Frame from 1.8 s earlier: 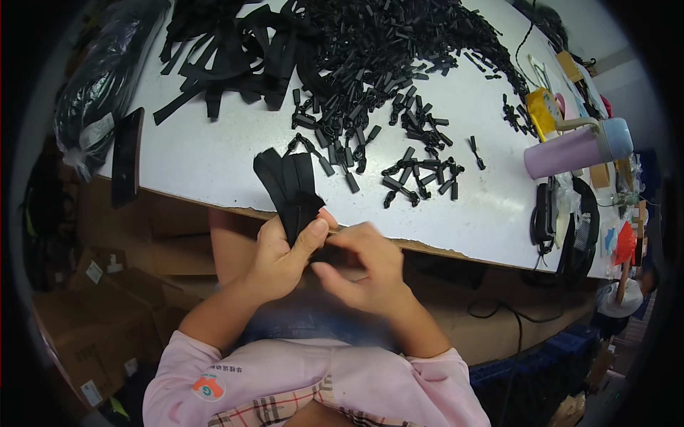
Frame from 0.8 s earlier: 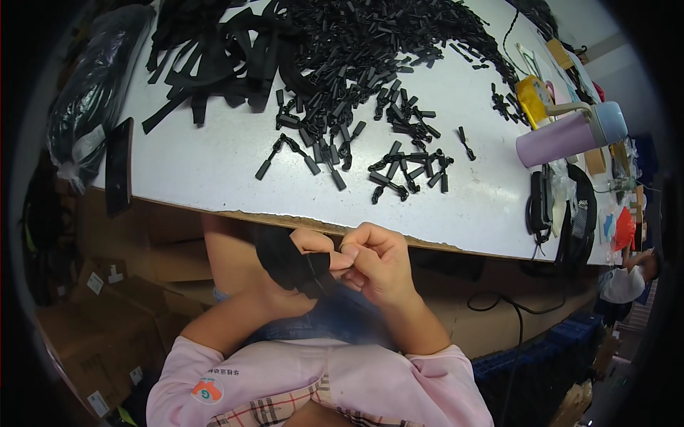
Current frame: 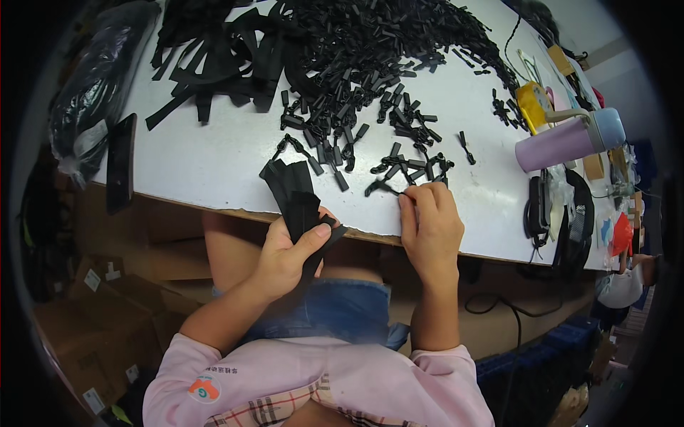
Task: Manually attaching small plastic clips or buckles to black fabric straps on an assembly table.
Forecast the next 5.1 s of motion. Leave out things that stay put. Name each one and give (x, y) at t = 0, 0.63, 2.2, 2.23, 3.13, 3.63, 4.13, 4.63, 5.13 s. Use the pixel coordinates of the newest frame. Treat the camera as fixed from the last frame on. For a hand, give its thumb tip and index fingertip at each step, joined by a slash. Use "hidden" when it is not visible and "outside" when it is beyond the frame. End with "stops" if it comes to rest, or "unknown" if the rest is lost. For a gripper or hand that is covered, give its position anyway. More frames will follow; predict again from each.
small bunch of black fabric straps: (298, 207) (290, 207) (284, 208) (284, 208) (287, 203) (280, 204) (276, 205) (271, 208) (298, 201)
black zipper slider with pull tab: (387, 189) (337, 204) hidden hidden hidden hidden hidden hidden hidden
left hand: (326, 227)/(330, 222) (334, 230)/(333, 221) (331, 232)/(330, 214) (332, 234)/(331, 216) (329, 233)/(337, 222) (328, 230)/(332, 216) (323, 240)/(330, 225) (327, 241)/(323, 233) (324, 230)/(327, 229)
right hand: (410, 201)/(414, 191) (345, 235)/(347, 220) (345, 234)/(350, 228) (343, 236)/(349, 231) (345, 232)/(347, 231) (338, 236)/(338, 234) (339, 244)/(343, 236) (338, 241)/(341, 237) (320, 253)/(324, 218)

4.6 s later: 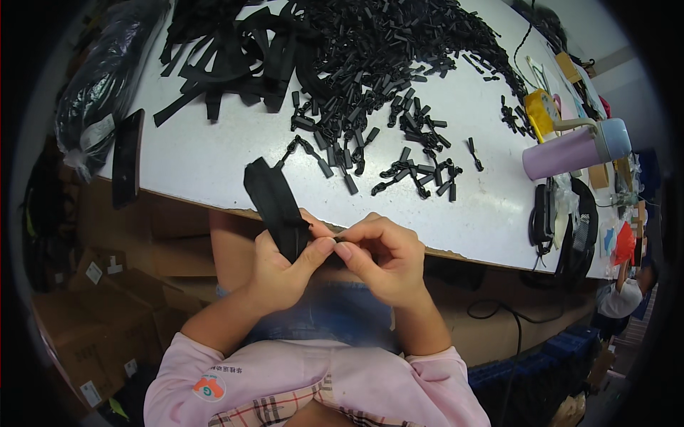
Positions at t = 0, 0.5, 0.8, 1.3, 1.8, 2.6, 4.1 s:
small bunch of black fabric straps: (279, 209) (306, 203) (299, 214) (300, 212) (306, 209) (305, 207) (282, 210)
black zipper slider with pull tab: (381, 188) (381, 188) (381, 188) (381, 188) (373, 192) (351, 217) (341, 216)
left hand: (334, 244)/(330, 235) (330, 233)/(333, 231) (331, 252)/(332, 238) (333, 250)/(339, 241) (329, 232)/(335, 229) (342, 242)/(343, 232) (331, 234)/(331, 215)
right hand: (344, 244)/(347, 240) (326, 255)/(332, 221) (346, 242)/(346, 233) (347, 247)/(347, 245) (371, 197)/(379, 186) (363, 240)/(356, 225) (345, 236)/(347, 227)

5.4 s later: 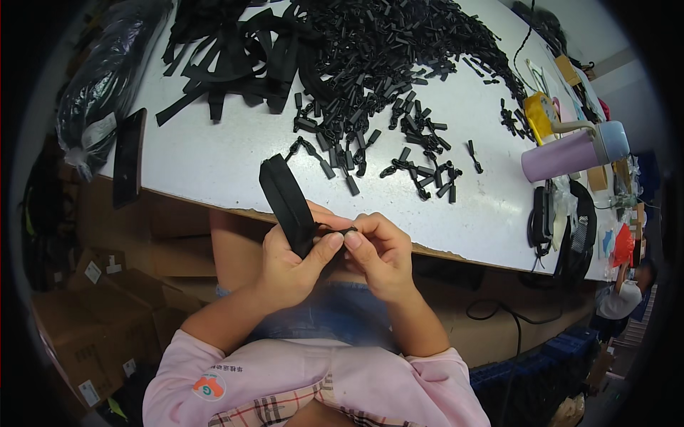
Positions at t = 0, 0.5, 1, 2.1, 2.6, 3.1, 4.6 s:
small bunch of black fabric straps: (289, 206) (278, 204) (277, 211) (291, 222) (262, 197) hidden hidden
large bunch of black fabric straps: (249, 61) (249, 61) (249, 61) (249, 61) (249, 61) (247, 58) (326, 56)
left hand: (340, 239)/(344, 221) (331, 234)/(332, 225) (331, 248)/(328, 235) (337, 256)/(339, 243) (281, 197)/(287, 200) (248, 51)/(239, 54) (352, 97)/(353, 76)
right hand: (351, 238)/(345, 238) (345, 244)/(350, 237) (339, 243)/(344, 230) (350, 249)/(350, 235) (308, 267)/(312, 261) (278, 95)/(310, 49) (357, 77)/(342, 68)

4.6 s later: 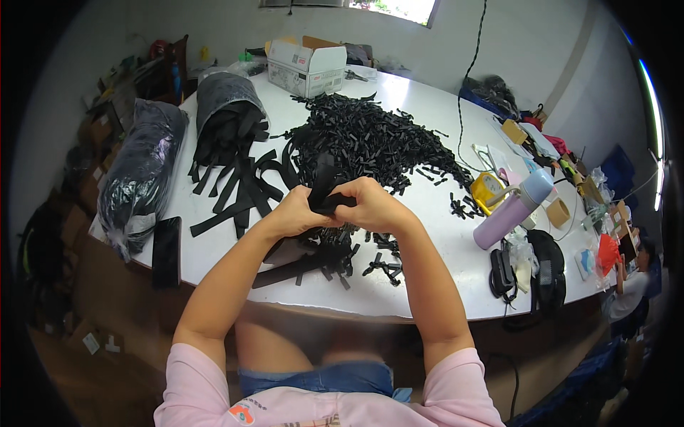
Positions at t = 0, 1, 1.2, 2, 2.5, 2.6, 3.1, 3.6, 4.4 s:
large bunch of black fabric straps: (318, 195) (277, 176) (292, 187) (265, 197) (263, 225) (245, 217) (254, 238) (247, 199) (239, 197)
left hand: (338, 224)/(337, 209) (292, 149)/(302, 155) (310, 159)/(320, 166) (239, 152)/(244, 156) (231, 166)/(235, 168) (209, 172)/(213, 176) (246, 201)/(261, 208) (274, 200)/(273, 202) (228, 209)/(225, 209)
right hand: (340, 212)/(330, 206) (359, 182)/(350, 162) (311, 173)/(314, 158) outside (311, 249)/(306, 228) (323, 243)/(313, 229) (284, 273)/(272, 250) (353, 254)/(346, 244) (252, 191)/(269, 175)

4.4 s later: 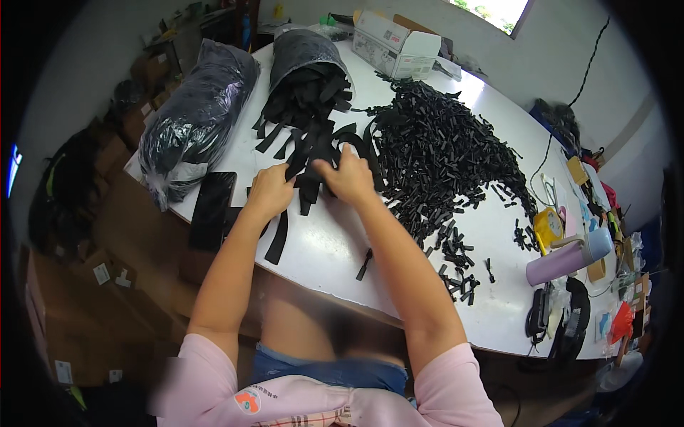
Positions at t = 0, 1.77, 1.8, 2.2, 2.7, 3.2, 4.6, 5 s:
large bunch of black fabric straps: (307, 165) (287, 158) (291, 158) (391, 280) (396, 311) (379, 302) (390, 325) (390, 333)
left hand: (292, 176)/(288, 174) (306, 152)/(303, 162) (316, 155)/(310, 166) (419, 281)/(422, 268) (396, 294)/(404, 302) (391, 326)/(395, 309) (396, 362)/(402, 350) (400, 365)/(404, 355)
right hand: (324, 163)/(345, 149) (412, 199)/(406, 191) (419, 211)/(412, 201) (430, 275)/(422, 264) (414, 325)/(417, 310) (396, 335)/(393, 313) (403, 308)/(421, 263) (399, 310)/(402, 275)

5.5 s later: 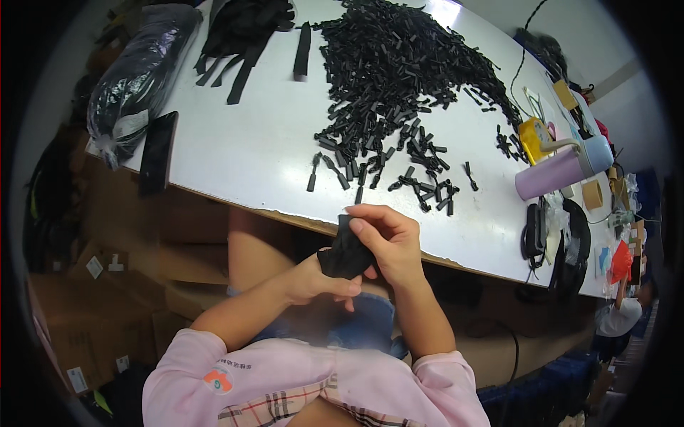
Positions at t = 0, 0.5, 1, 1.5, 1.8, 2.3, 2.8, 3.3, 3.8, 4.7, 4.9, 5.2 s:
large bunch of black fabric straps: (346, 253) (334, 237) (303, 204) (337, 234) (342, 243) (316, 241) (319, 227) (324, 226) (332, 229) (318, 228) stops
black zipper slider with pull tab: hidden hidden hidden hidden (400, 207) (400, 207) (391, 206) (382, 209) hidden hidden hidden hidden
left hand: (360, 291)/(370, 274) (353, 273)/(364, 255) (328, 234)/(333, 229) (355, 257)/(359, 262) (361, 271)/(363, 257) (348, 262)/(351, 252) (346, 245)/(345, 231) (352, 248)/(351, 237) (355, 250)/(355, 240) (350, 247)/(350, 226) (347, 247)/(351, 230) (348, 248)/(356, 234)
right hand: (360, 218)/(353, 209) (359, 246)/(378, 200) (311, 306)/(316, 280) (397, 205)/(419, 178) (362, 247)/(371, 233) (361, 261)/(357, 262) (396, 219)/(401, 210) (386, 230)/(393, 224) (372, 248)/(366, 239) (359, 249)/(363, 241) (364, 249)/(366, 248) (358, 251)/(360, 250)

